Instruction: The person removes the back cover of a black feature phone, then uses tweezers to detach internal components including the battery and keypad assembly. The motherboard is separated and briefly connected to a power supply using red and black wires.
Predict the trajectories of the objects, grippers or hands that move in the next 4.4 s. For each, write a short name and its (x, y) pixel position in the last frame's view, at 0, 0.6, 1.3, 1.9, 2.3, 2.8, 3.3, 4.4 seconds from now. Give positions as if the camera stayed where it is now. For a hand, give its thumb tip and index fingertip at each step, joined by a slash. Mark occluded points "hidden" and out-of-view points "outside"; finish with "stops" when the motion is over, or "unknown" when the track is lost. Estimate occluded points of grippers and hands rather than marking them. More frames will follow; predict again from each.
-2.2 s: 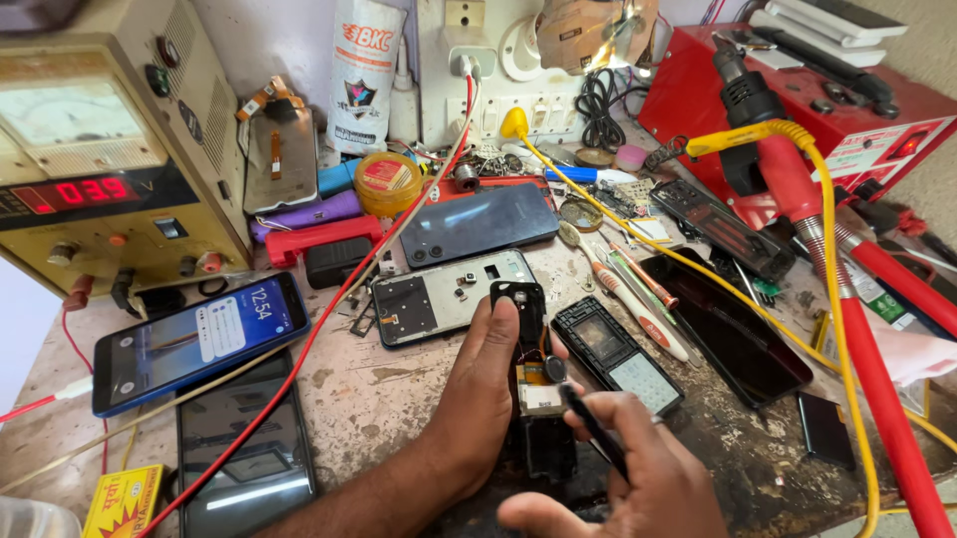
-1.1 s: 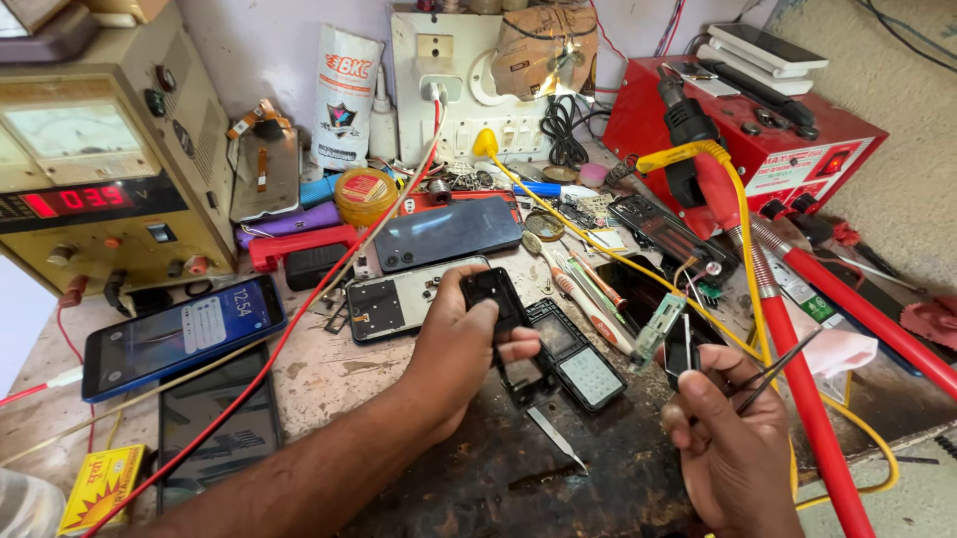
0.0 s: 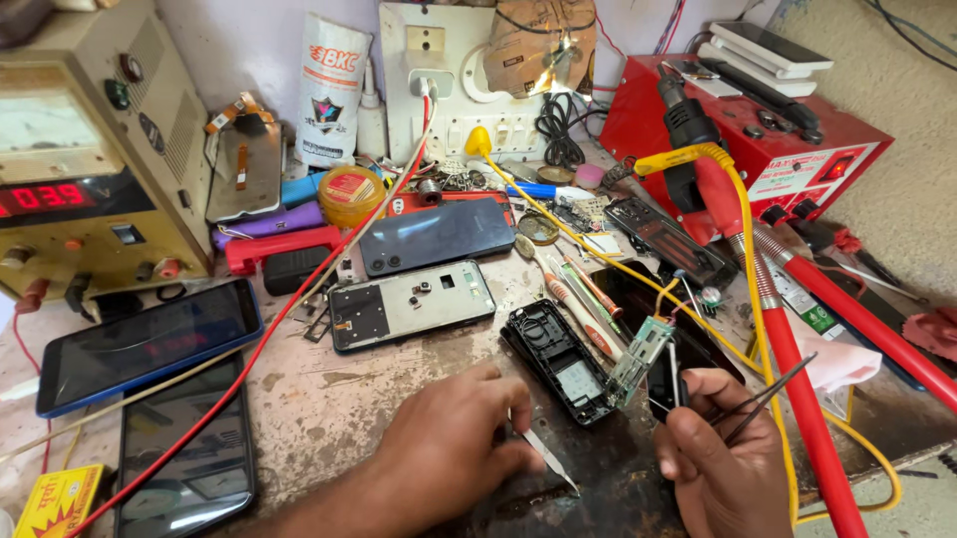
green phone motherboard with screen: (650, 366) (568, 393) (508, 418) (487, 439) (512, 449) (490, 432) (504, 424) (467, 376)
black tweezers: (767, 396) (682, 415) (632, 416) (630, 394) (600, 347) (659, 418) (652, 350) hidden
white keypad dome sheet: hidden hidden hidden hidden hidden (456, 460) (469, 456) (451, 416)
left hand: (543, 454)/(514, 423) (553, 477)/(511, 319) (497, 475)/(502, 372) (500, 491)/(504, 406) (488, 418)/(517, 414) (452, 381)/(503, 426) (454, 386)/(511, 457) (433, 368)/(496, 360)
right hand: (683, 416)/(686, 387) (596, 454)/(614, 396) (551, 469)/(559, 390) (570, 427)/(569, 353) (545, 368)/(548, 333) (580, 444)/(584, 394) (578, 391)/(578, 363) (605, 348)/(611, 330)

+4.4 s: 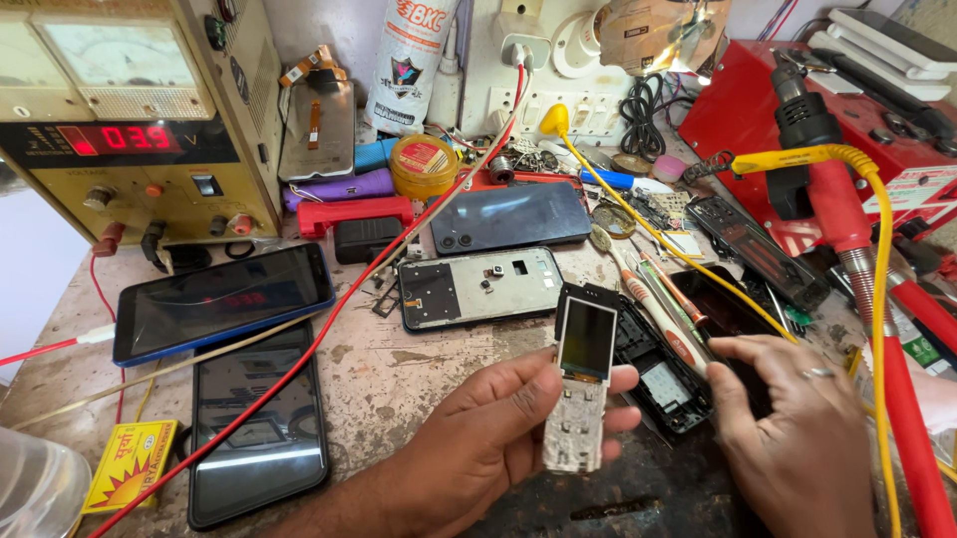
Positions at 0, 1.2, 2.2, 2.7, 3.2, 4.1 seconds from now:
green phone motherboard with screen: (582, 381) (574, 383) (576, 376) (554, 349) (573, 379) (591, 398)
white keypad dome sheet: (574, 426) (605, 415) (607, 404) (640, 381) (672, 359) (672, 359)
left hand: (551, 369)/(609, 367) (583, 424)/(594, 327) (584, 423)/(585, 329) (549, 379)/(559, 296) (551, 381)/(582, 335) (575, 422)/(567, 294)
right hand: (714, 367)/(723, 348) (638, 426)/(641, 412) (616, 431)/(647, 437) (685, 401)/(709, 405) (602, 463)/(648, 400) (602, 490)/(691, 414)

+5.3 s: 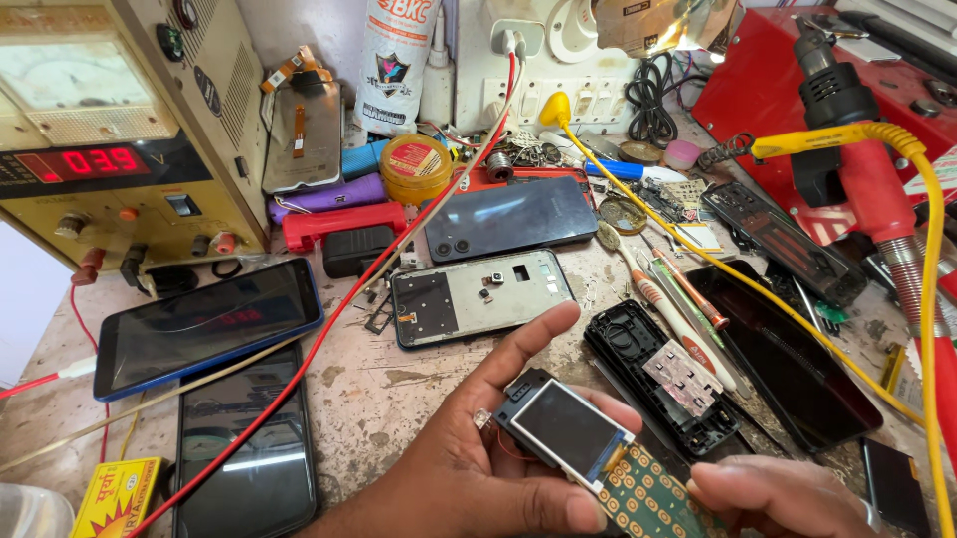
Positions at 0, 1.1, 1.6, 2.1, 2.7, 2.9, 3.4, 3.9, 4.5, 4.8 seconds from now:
green phone motherboard with screen: (606, 460) (603, 457) (599, 459) (604, 462) (598, 438) (600, 436) (599, 438) (592, 431) (570, 423) (573, 426)
left hand: (582, 510)/(562, 325) (578, 499)/(554, 317) (584, 502)/(563, 324) (584, 504)/(557, 318) (576, 477)/(533, 294) (582, 475)/(537, 297) (589, 481)/(545, 306) (580, 471)/(573, 392) (567, 499)/(555, 331) (562, 510)/(553, 350)
right hand: (725, 533)/(712, 476) (696, 528)/(686, 469) (658, 534)/(646, 471) (752, 511)/(721, 473) (700, 518)/(708, 452) (647, 518)/(661, 420) (636, 526)/(660, 492) (687, 453)/(685, 418) (642, 504)/(656, 415) (648, 504)/(655, 421)

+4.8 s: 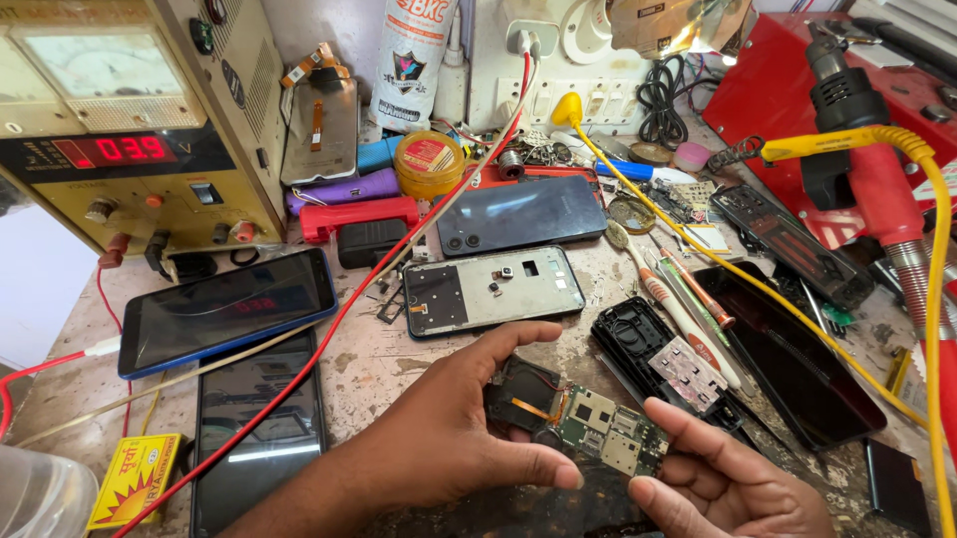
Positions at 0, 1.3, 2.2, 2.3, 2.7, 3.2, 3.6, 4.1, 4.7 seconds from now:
green phone motherboard with screen: (580, 415) (598, 448) (597, 449) (597, 449) (596, 442) (595, 440) (599, 435) (605, 436) (598, 433)
left hand: (570, 489)/(563, 340) (576, 490)/(577, 396) (573, 491)/(576, 404) (574, 493)/(575, 405) (573, 479)/(573, 395) (573, 481)/(575, 397) (573, 475)/(574, 389) (578, 474)/(579, 390) (576, 454)/(563, 411)
right hand: (651, 496)/(660, 416) (663, 517)/(662, 424) (651, 517)/(653, 419) (651, 519)/(659, 423) (673, 490)/(681, 424) (669, 497)/(671, 428) (662, 486)/(656, 410) (685, 476)/(665, 410) (659, 479)/(656, 421)

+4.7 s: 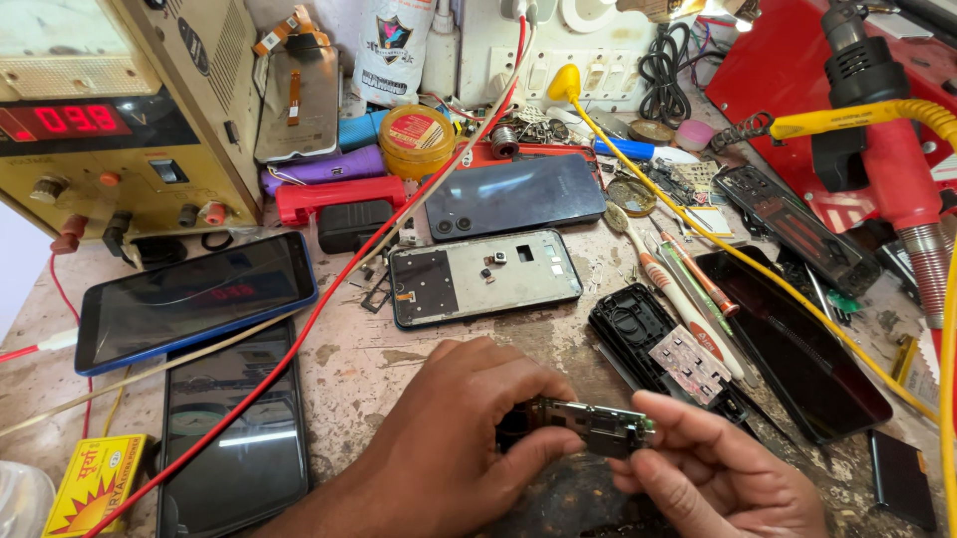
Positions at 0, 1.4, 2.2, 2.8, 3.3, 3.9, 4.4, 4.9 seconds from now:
green phone motherboard with screen: (594, 424) (574, 429) (576, 453) (572, 449) (565, 459) (578, 453) stops
left hand: (572, 452)/(558, 406) (566, 493)/(580, 390) (573, 512)/(579, 420) (568, 508)/(574, 420) (562, 500)/(569, 414) (568, 506)/(579, 427) (565, 511)/(575, 428) (564, 515)/(578, 428)
right hand: (655, 468)/(652, 408) (597, 486)/(610, 414) (631, 450)/(626, 412) (635, 441)/(631, 418) (653, 449)/(645, 414) (631, 453)/(633, 445) (660, 456)/(659, 419) (642, 453)/(654, 424)

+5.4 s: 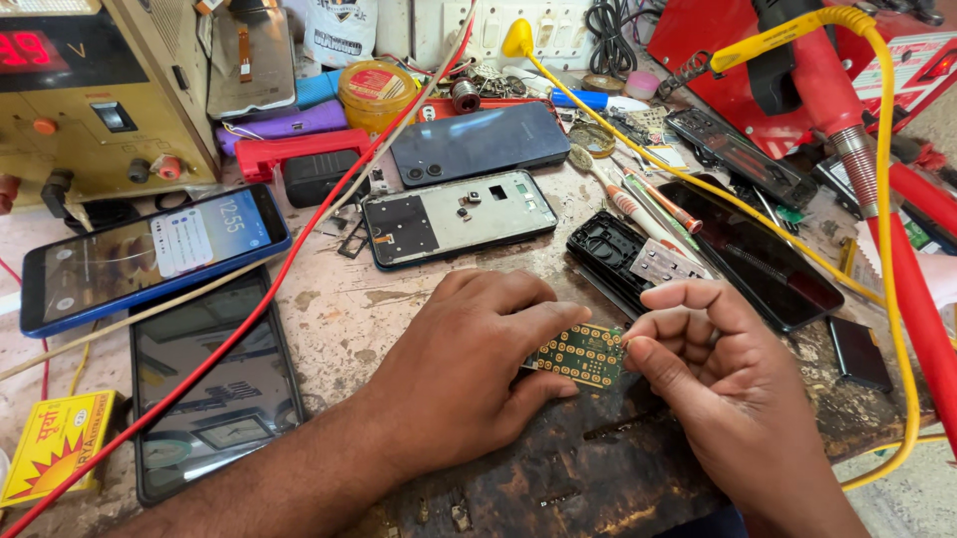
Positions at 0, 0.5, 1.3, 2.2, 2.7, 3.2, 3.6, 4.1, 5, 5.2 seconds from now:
green phone motherboard with screen: (576, 356) (577, 352) (587, 348) (576, 349) (553, 350) (556, 361) (557, 362) (562, 360) (538, 330) (537, 328)
left hand: (572, 397)/(579, 314) (570, 397)/(585, 310) (566, 394)/(585, 264) (548, 392)/(571, 288) (527, 397)/(511, 331) (540, 399)/(541, 323) (541, 400)/(544, 325) (537, 391)/(546, 317) (335, 147)/(300, 91) (102, 111)/outside
right hand: (638, 345)/(646, 305) (633, 352)/(636, 304) (656, 333)/(639, 284) (629, 370)/(633, 318) (616, 390)/(606, 375) (635, 394)/(613, 353) (592, 416)/(636, 310) (587, 403)/(623, 321) (563, 393)/(597, 338) (555, 389)/(593, 333)

